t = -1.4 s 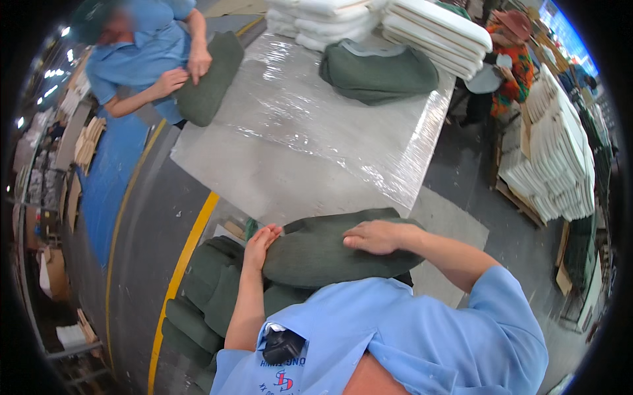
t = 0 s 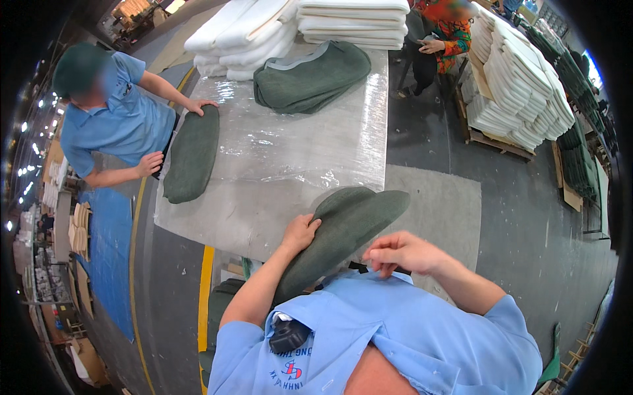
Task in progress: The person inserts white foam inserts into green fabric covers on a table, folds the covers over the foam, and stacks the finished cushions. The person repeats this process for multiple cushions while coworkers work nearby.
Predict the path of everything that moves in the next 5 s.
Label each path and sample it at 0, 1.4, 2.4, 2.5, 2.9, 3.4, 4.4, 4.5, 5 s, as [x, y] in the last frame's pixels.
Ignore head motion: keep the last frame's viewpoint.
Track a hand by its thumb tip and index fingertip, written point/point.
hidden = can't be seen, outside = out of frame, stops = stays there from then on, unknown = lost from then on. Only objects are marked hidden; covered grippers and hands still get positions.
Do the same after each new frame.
green fabric-covered cushion: [338, 235] [343, 248] [324, 232] [324, 230] [328, 227] [342, 247] [340, 259] [343, 258] [346, 263]
left hand: [321, 220]/[316, 220] [292, 236]/[290, 246] [326, 257]/[310, 233] [328, 253]/[311, 232] [323, 271]/[302, 242] [287, 268]/[280, 268] [313, 246]/[302, 250] [310, 246]/[302, 253] [303, 241]/[298, 253]
right hand: [370, 255]/[364, 257] [343, 188]/[349, 198] [370, 234]/[345, 207] [367, 233]/[346, 206] [367, 233]/[358, 203] [373, 204]/[378, 195] [349, 195]/[345, 199] [349, 194]/[345, 198] [345, 199]/[345, 207]

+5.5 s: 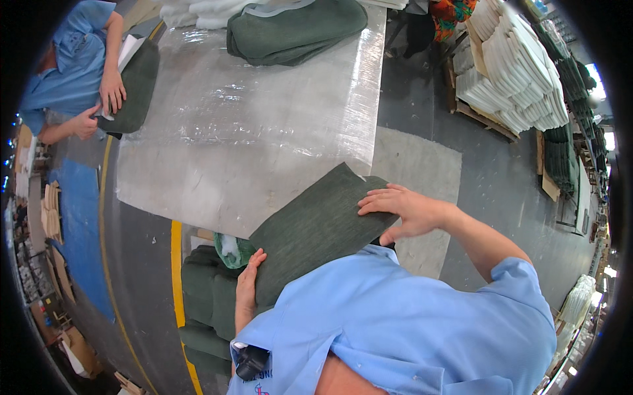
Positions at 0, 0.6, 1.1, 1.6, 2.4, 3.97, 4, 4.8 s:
green fabric-covered cushion: [316, 227] [310, 219] [289, 189] [289, 207] [272, 189] [335, 178] [337, 177] [337, 171]
left hand: [255, 261]/[264, 257] [220, 246]/[236, 239] [205, 236]/[222, 222] [209, 240]/[215, 233] [186, 238]/[186, 215] [332, 152]/[305, 126] [330, 141]/[307, 118] [299, 83]/[309, 86]
right hand: [381, 235]/[362, 209] [380, 176]/[368, 166] [371, 124]/[345, 137] [374, 128]/[337, 139] [348, 122]/[337, 110] [329, 92]/[325, 78] [332, 90]/[330, 77] [330, 81]/[320, 73]

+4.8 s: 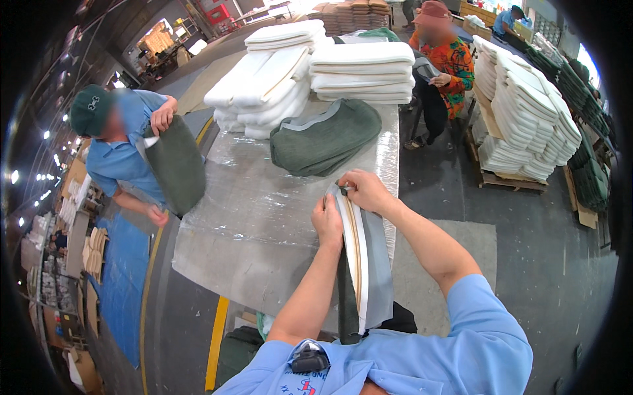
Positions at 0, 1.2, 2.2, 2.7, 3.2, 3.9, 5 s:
green fabric-covered cushion: [360, 265] [359, 259] [351, 245] [345, 259] [331, 239] [340, 265] [326, 264]
left hand: [327, 194]/[335, 196] [343, 192]/[342, 191] [300, 158]/[321, 157] [330, 210]/[339, 219] [314, 181]/[331, 203] [323, 190]/[327, 199] [307, 337]/[289, 314]
right hand: [351, 191]/[343, 184] [341, 190]/[337, 188] [345, 206]/[341, 214] [336, 215]/[333, 223] [326, 215]/[326, 222] [321, 219]/[321, 220] [385, 181]/[367, 192]

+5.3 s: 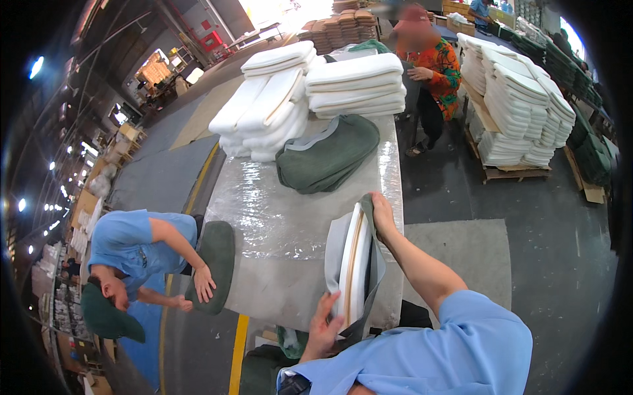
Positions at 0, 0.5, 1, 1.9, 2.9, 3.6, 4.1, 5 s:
green fabric-covered cushion: [354, 269] [368, 269] [377, 270] [372, 271] [320, 269] [328, 263] [323, 266] [370, 315]
left hand: [343, 317]/[333, 291] [370, 207]/[371, 193] [377, 195]/[378, 197] [360, 203]/[363, 204] [299, 307]/[298, 302] [304, 309]/[301, 306] [294, 306]/[286, 305] [342, 338]/[334, 328]
right hand: [375, 189]/[367, 194] [379, 209]/[385, 217] [375, 209]/[383, 215] [366, 196]/[363, 199] [319, 230]/[318, 208] [289, 302]/[283, 279] [331, 212]/[335, 202] [374, 302]/[371, 285]

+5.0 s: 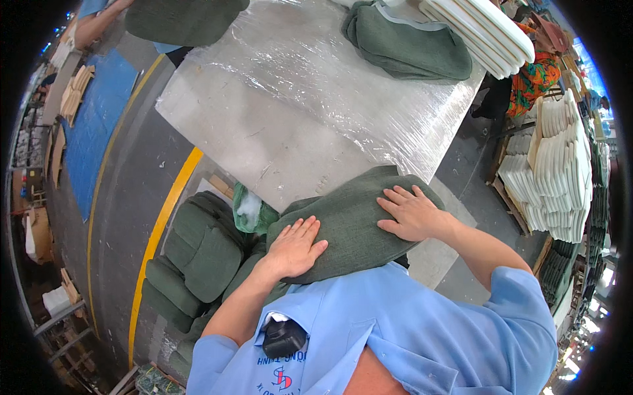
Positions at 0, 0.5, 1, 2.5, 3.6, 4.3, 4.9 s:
green fabric-covered cushion: [351, 225] [350, 226] [344, 217] [287, 272] [219, 371] stops
left hand: [324, 243]/[314, 222] [312, 221]/[309, 208] [256, 206]/[281, 207] [333, 312]/[321, 285] [295, 356]/[297, 348] [278, 347]/[272, 337] [278, 345]/[273, 349]
right hand: [381, 224]/[382, 200] [371, 200]/[368, 183] [410, 166]/[403, 166] [372, 227]/[351, 217] [319, 325]/[318, 313] [371, 322]/[371, 314] [367, 320]/[368, 312]

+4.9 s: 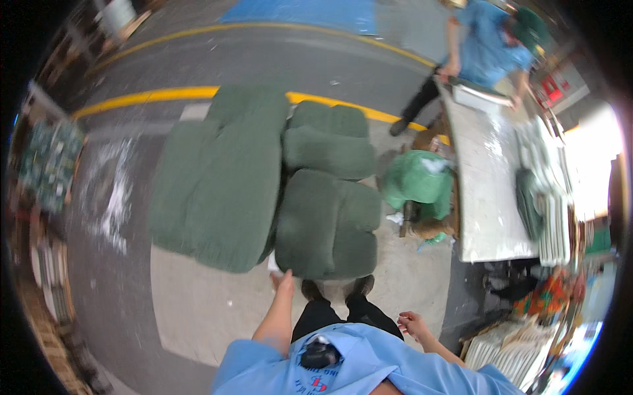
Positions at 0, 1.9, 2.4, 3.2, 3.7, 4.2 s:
white foam insert: [562, 227] [562, 227] [562, 227] [563, 225] [560, 219] [493, 227]
right hand: [397, 318]/[396, 314] [486, 312]/[482, 313] [557, 273]/[554, 272] [570, 250]/[565, 250] [569, 251]/[568, 247] [526, 250]/[517, 241]

